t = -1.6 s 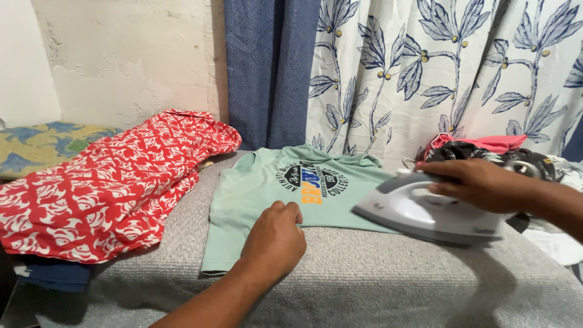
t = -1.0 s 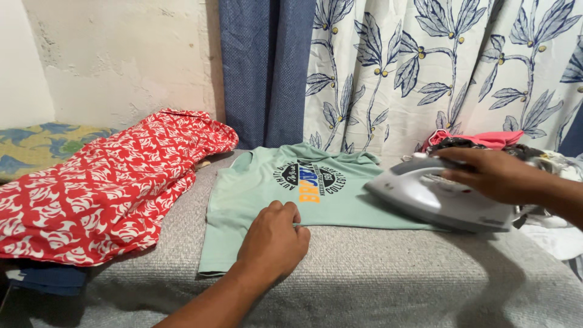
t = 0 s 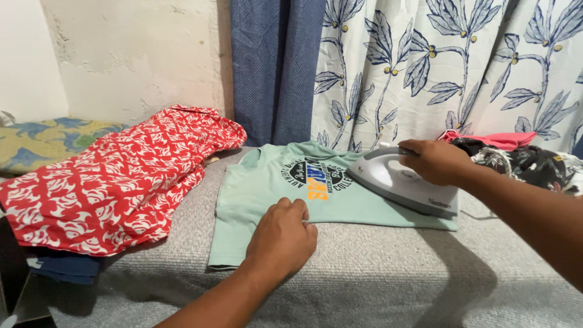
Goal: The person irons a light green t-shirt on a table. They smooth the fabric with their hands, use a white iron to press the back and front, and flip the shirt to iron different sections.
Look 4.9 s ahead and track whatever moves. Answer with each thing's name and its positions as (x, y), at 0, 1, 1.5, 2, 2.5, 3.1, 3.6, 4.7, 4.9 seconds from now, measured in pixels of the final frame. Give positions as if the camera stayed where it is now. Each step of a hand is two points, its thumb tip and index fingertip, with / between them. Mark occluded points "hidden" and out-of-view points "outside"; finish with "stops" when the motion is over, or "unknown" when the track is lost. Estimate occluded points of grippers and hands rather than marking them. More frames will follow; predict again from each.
white and grey iron: (404, 182) (431, 200) (410, 198) (326, 191) (316, 222) (324, 192) (308, 188) (312, 175) (344, 177)
light green printed t-shirt: (311, 188) (311, 188) (311, 188) (311, 188) (274, 188) (267, 183) (267, 206) (293, 198) (302, 193)
left hand: (310, 227)/(302, 218) (298, 234)/(290, 223) (297, 246)/(283, 235) (249, 196)/(235, 192) (217, 193)/(209, 194) (232, 224)/(212, 226) (228, 203)/(200, 202) (220, 195)/(207, 194) (221, 195)/(205, 192)
right hand: (399, 160)/(401, 147) (430, 183)/(422, 162) (411, 178)/(407, 161) (324, 170)/(319, 153) (309, 202)/(315, 190) (323, 170)/(319, 156) (312, 167)/(307, 149) (322, 156)/(310, 142) (352, 158)/(340, 142)

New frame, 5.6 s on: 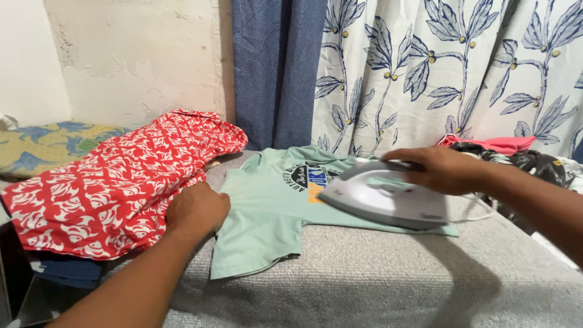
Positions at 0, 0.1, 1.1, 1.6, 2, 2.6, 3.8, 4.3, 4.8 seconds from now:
white and grey iron: (386, 198) (406, 198) (340, 204) (326, 218) (313, 239) (313, 249) (292, 215) (282, 221) (277, 239)
light green printed t-shirt: (310, 194) (312, 194) (276, 191) (275, 190) (288, 183) (294, 185) (269, 192) (265, 188) (270, 176)
right hand: (399, 180)/(385, 161) (418, 180)/(405, 162) (334, 188)/(331, 171) (316, 201)/(314, 179) (304, 217)/(299, 197) (308, 229)/(298, 202) (283, 195)/(285, 177) (272, 203)/(272, 185) (273, 219)/(270, 197)

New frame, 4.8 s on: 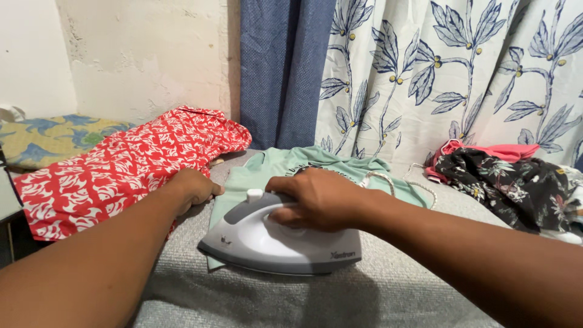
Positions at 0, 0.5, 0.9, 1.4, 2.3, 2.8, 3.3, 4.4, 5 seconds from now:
white and grey iron: (281, 237) (289, 244) (321, 219) (320, 205) (360, 212) (393, 210) (402, 208) (477, 220) (491, 193)
light green printed t-shirt: (273, 175) (287, 178) (270, 183) (261, 189) (316, 193) stops
left hand: (222, 191)/(214, 197) (222, 191)/(214, 197) (221, 192)/(210, 196) (222, 192)/(203, 191) (246, 199)/(234, 192) (261, 228)/(259, 219) (320, 256)/(315, 251) (307, 222)/(301, 212) (305, 220)/(302, 218)
right hand: (277, 217)/(275, 195) (284, 225)/(282, 207) (312, 196)/(311, 185) (308, 185)/(311, 174) (348, 191)/(354, 182) (376, 190)/(385, 182) (386, 189)/(395, 181) (462, 200)/(462, 183) (489, 173)/(505, 165)

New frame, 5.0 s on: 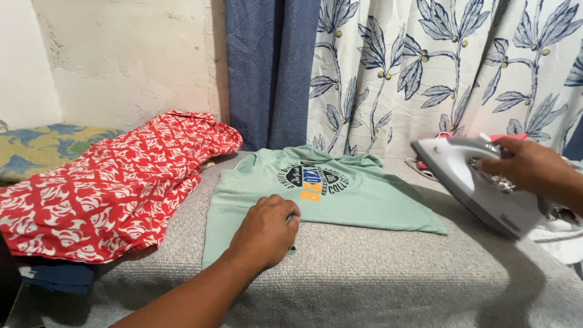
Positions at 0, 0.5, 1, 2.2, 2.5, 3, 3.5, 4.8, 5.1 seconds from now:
white and grey iron: (481, 184) (473, 155) (484, 161) stops
light green printed t-shirt: (308, 193) (308, 193) (308, 193) (308, 192) (311, 208) (327, 234) (327, 234) (328, 262) (328, 269)
left hand: (297, 220)/(294, 218) (296, 220)/(295, 218) (297, 219)/(294, 219) (286, 217)/(281, 209) (289, 245)/(279, 246) (302, 242)/(284, 246) (248, 221)/(232, 224) (225, 233)/(209, 233) (243, 217)/(228, 199)
right hand: (478, 165)/(494, 155) (489, 156)/(508, 151) (490, 180)/(511, 180) (384, 224)/(385, 219) (404, 245)/(408, 248) (418, 248)/(420, 252) (423, 227)/(437, 233) (423, 231)/(427, 230) (422, 229)/(425, 219)

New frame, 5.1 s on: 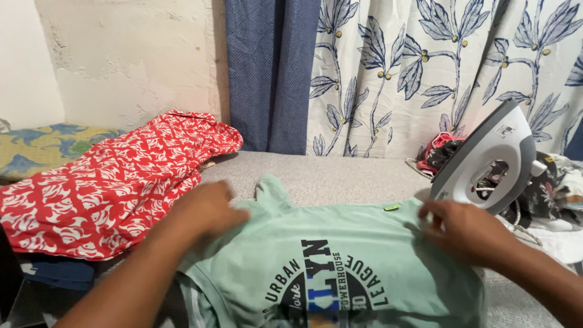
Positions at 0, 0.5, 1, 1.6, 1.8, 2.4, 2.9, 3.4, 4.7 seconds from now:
white and grey iron: (486, 161) (486, 161) (486, 161) (486, 161) (486, 161) (486, 161) (486, 161) (486, 161) (391, 219)
light green printed t-shirt: (328, 269) (329, 273) (323, 256) (321, 249) (322, 255) (324, 254) stops
left hand: (244, 216)/(228, 199) (271, 218)/(282, 208) (225, 163)/(223, 163) (233, 134)/(238, 136) (243, 146)/(243, 147) (272, 188)/(264, 178) (258, 196)/(233, 180) (350, 219)/(335, 203) (275, 201)/(267, 184)
right hand: (422, 229)/(426, 220) (401, 215)/(398, 208) (415, 177)/(416, 176) (410, 164)/(400, 169) (399, 178)/(393, 180) (370, 199)/(386, 191) (381, 205)/(396, 201) (482, 176)/(488, 188) (387, 203)/(374, 176)

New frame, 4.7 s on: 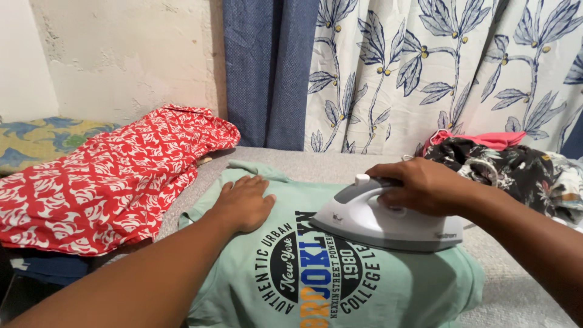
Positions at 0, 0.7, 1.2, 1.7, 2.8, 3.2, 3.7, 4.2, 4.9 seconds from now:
white and grey iron: (388, 217) (385, 197) (380, 203) (309, 191) (276, 196) (272, 189) (277, 185) (368, 190) (396, 217)
left hand: (272, 197)/(263, 181) (267, 198)/(259, 180) (225, 198)/(220, 185) (200, 187)/(197, 189) (193, 187)/(192, 187) (193, 189)/(192, 187) (204, 187)/(193, 189) (207, 189)/(202, 180) (282, 201)/(278, 187)
right hand: (383, 201)/(372, 173) (378, 185)/(369, 160) (384, 186)/(378, 163) (315, 178)/(309, 154) (291, 179)/(274, 156) (284, 175)/(270, 151) (285, 169)/(274, 146) (376, 175)/(365, 151) (392, 199)/(383, 175)

